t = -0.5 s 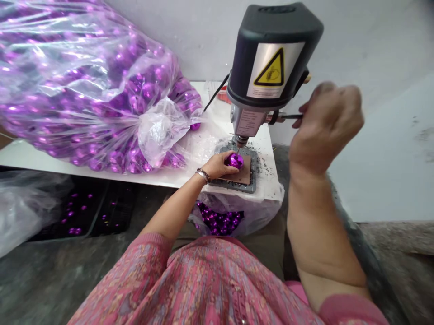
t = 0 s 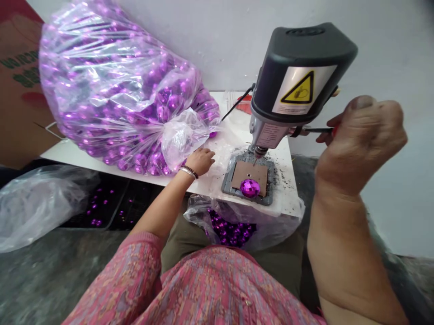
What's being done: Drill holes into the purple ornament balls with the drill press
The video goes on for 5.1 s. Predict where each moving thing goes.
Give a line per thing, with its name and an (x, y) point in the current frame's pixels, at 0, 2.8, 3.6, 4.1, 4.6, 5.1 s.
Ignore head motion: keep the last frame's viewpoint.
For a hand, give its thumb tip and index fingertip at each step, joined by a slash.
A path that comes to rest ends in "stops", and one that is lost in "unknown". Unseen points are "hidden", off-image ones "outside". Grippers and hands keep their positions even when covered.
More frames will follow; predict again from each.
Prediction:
drill press lever with red grip: (324, 131) (330, 109) (314, 148) (305, 155) (321, 137) (321, 138)
purple ornament ball: hidden (250, 171) (251, 171) (251, 172) (243, 190) hidden
left hand: (213, 161)/(214, 160) (248, 178)/(252, 163) (252, 180)/(253, 164) (252, 180)/(254, 164) (230, 178)/(238, 164) (213, 159)/(211, 143)
right hand: (374, 96)/(341, 131) (373, 46)/(339, 81) (321, 153)/(312, 157) (310, 163)/(305, 164) (361, 113)/(341, 136) (360, 122)/(335, 139)

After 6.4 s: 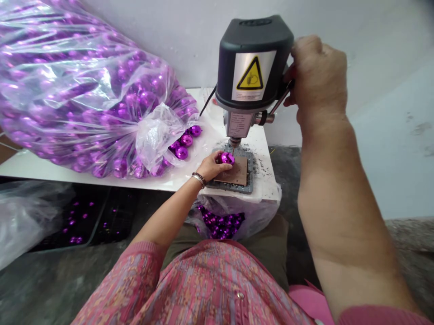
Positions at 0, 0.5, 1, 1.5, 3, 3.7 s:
drill press lever with red grip: (284, 99) (284, 99) (281, 117) (281, 119) (284, 114) (281, 118)
purple ornament ball: (227, 160) (231, 163) (232, 164) (233, 163) (230, 169) hidden
left hand: (231, 166)/(228, 156) (233, 171)/(230, 157) (233, 172)/(231, 156) (234, 170)/(230, 156) (234, 178)/(232, 164) (187, 154)/(185, 146)

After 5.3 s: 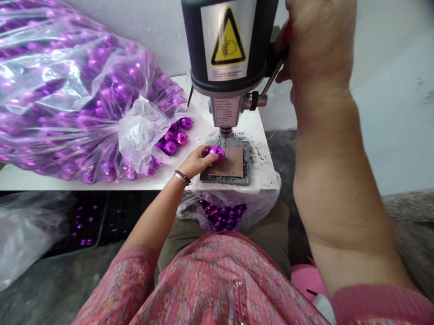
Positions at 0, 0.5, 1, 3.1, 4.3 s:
purple ornament ball: (217, 154) (221, 153) (226, 155) hidden hidden
purple ornament ball: hidden hidden hidden (184, 124) (219, 152)
left hand: (218, 155)/(216, 150) (224, 157)/(221, 146) (229, 162)/(226, 145) (193, 130)/(191, 131) (223, 158)/(221, 146)

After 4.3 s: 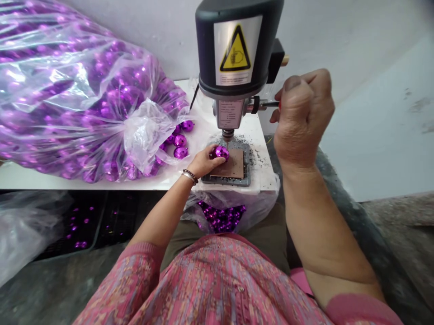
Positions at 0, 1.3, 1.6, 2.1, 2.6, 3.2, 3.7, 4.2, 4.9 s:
drill press lever with red grip: (275, 104) (270, 124) (270, 117) (275, 101) (276, 102) hidden hidden (277, 81) (271, 120)
purple ornament ball: (220, 153) (228, 157) (228, 157) (225, 194) hidden hidden hidden hidden hidden
purple ornament ball: (180, 153) (180, 153) (180, 153) (180, 153) (187, 153) (209, 151) (221, 155) (227, 157) (227, 157)
left hand: (225, 159)/(222, 148) (230, 166)/(229, 150) (230, 166)/(230, 153) (224, 192)/(226, 171) (190, 158)/(187, 152) (209, 150)/(209, 141) (226, 159)/(223, 148) (230, 165)/(228, 147) (231, 165)/(229, 147)
right hand: (294, 71)/(287, 98) (270, 132)/(269, 134) (285, 112)/(279, 123) (307, 63)/(286, 91) (305, 70)/(295, 93) unknown

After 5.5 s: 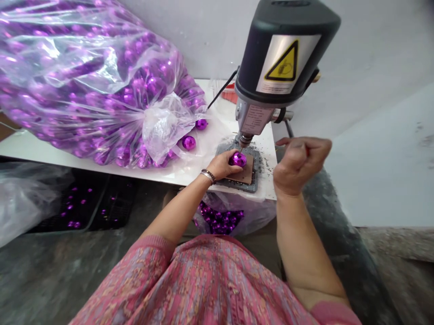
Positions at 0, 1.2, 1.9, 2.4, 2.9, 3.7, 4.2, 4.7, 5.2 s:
drill press lever with red grip: (291, 134) (305, 108) (306, 107) (307, 106) (293, 130) (302, 113) (301, 114) (303, 114) (297, 117)
purple ornament ball: (189, 143) (222, 149) (235, 157) (237, 160) (237, 159) (236, 160) hidden hidden hidden
left hand: (239, 169)/(240, 153) (221, 145)/(223, 144) (237, 164)/(234, 153) (240, 168)/(238, 155) (240, 168)/(239, 155) (240, 169)/(237, 158) (215, 158)/(216, 152) unknown
right hand: (300, 138)/(293, 144) (340, 64)/(332, 91) unknown

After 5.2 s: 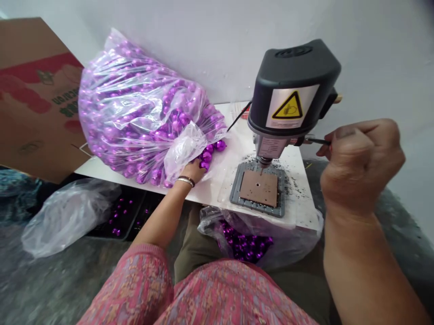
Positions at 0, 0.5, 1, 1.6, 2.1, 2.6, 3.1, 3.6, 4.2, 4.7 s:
drill press lever with red grip: (321, 142) (323, 142) (323, 143) (324, 147) (331, 125) (327, 118) (326, 117) (329, 116) (320, 153) (311, 161)
purple ornament ball: hidden hidden (206, 164) (225, 183) (239, 185) (245, 180) (253, 178) (259, 180) stops
left hand: (204, 166)/(198, 161) (191, 160)/(192, 152) (211, 177)/(211, 161) (222, 173)/(225, 175) (238, 184)/(235, 173) (250, 184)/(245, 173) (257, 186)/(255, 171) (263, 190)/(263, 173) stops
right hand: (344, 128)/(332, 141) (342, 131)/(332, 142) (346, 137)/(332, 144) (344, 142)/(335, 147) (370, 74)/(367, 105) (368, 46)/(365, 74) (368, 44)/(338, 59) (364, 46)/(360, 70) (324, 156)/(324, 161) (311, 175)/(310, 174)

